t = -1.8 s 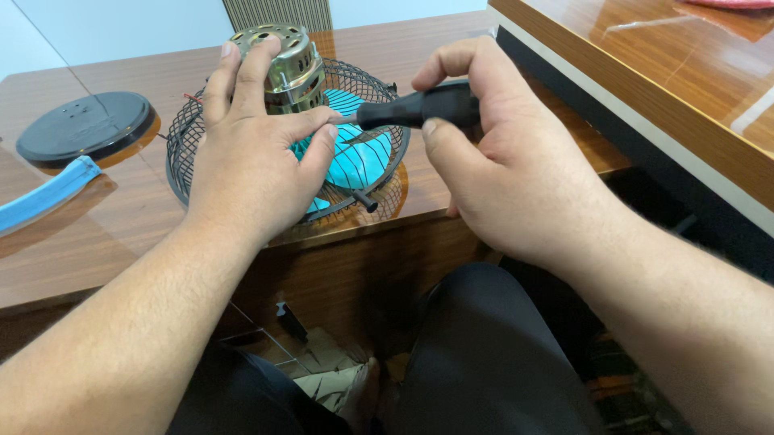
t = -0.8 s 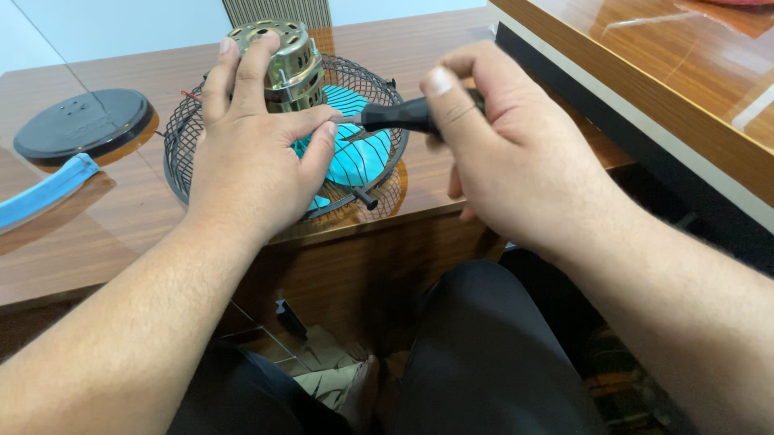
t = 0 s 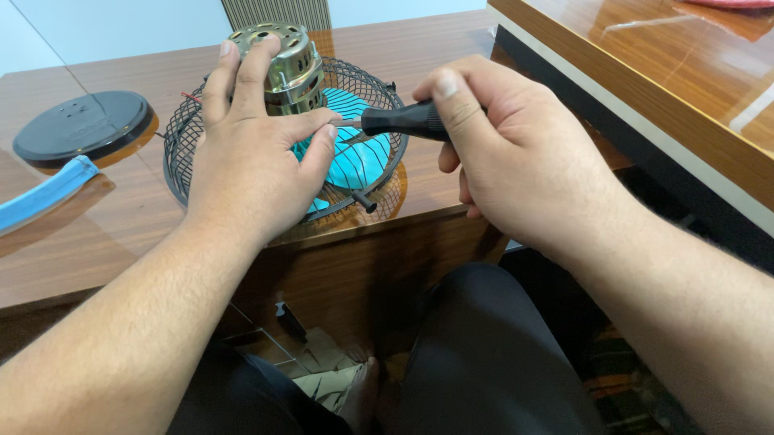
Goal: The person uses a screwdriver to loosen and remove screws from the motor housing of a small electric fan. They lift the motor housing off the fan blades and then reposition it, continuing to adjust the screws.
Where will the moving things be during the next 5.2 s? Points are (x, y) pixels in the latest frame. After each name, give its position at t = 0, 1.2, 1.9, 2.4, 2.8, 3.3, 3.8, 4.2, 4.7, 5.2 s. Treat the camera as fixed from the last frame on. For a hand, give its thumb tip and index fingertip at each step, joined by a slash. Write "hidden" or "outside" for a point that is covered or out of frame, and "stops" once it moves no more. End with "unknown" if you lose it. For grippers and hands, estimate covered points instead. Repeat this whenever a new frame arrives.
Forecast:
black-handled screwdriver: (411, 120) (407, 112) (411, 104) (409, 105) (408, 113) (406, 110) (407, 111) (407, 102) (411, 103) (406, 114)
right hand: (438, 89)/(415, 105) (427, 139)/(422, 84) (435, 119)/(425, 62) (434, 132)/(425, 71) (431, 102)/(416, 101) (432, 85)/(414, 98) (425, 94)/(416, 98) (424, 122)/(419, 68) (431, 105)/(425, 69) (428, 100)/(413, 96)

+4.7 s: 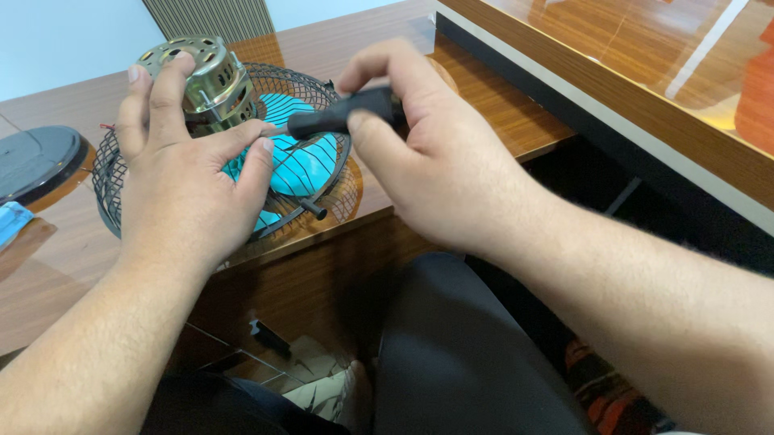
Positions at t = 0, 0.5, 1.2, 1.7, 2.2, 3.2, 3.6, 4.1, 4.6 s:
right hand: (356, 116)/(344, 80) (354, 110)/(340, 107) (360, 130)/(347, 99) (359, 93)/(341, 113) (342, 119)/(345, 93) (366, 141)/(353, 78) (356, 110)/(343, 92) (376, 104)/(358, 111) (358, 100)/(346, 103)

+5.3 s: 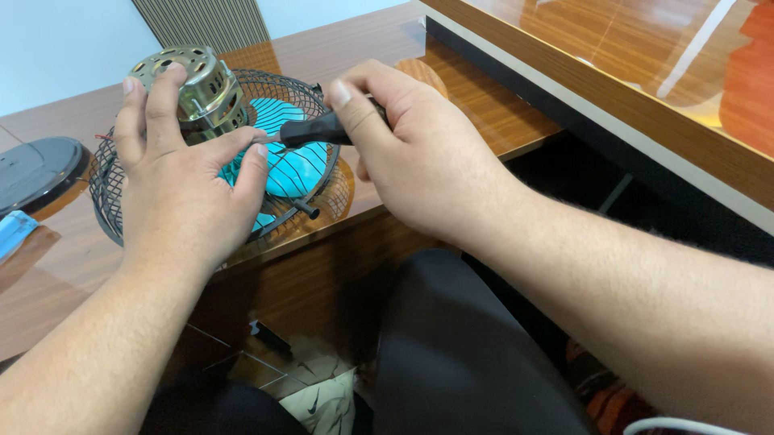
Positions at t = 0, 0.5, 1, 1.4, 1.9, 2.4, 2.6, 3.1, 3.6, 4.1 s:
right hand: (331, 105)/(327, 117) (327, 101)/(318, 110) (333, 134)/(328, 106) (349, 139)/(340, 90) (354, 138)/(341, 91) (339, 125)/(328, 113) (351, 145)/(335, 91) (334, 133)/(331, 82) (344, 139)/(334, 89) (350, 141)/(340, 93)

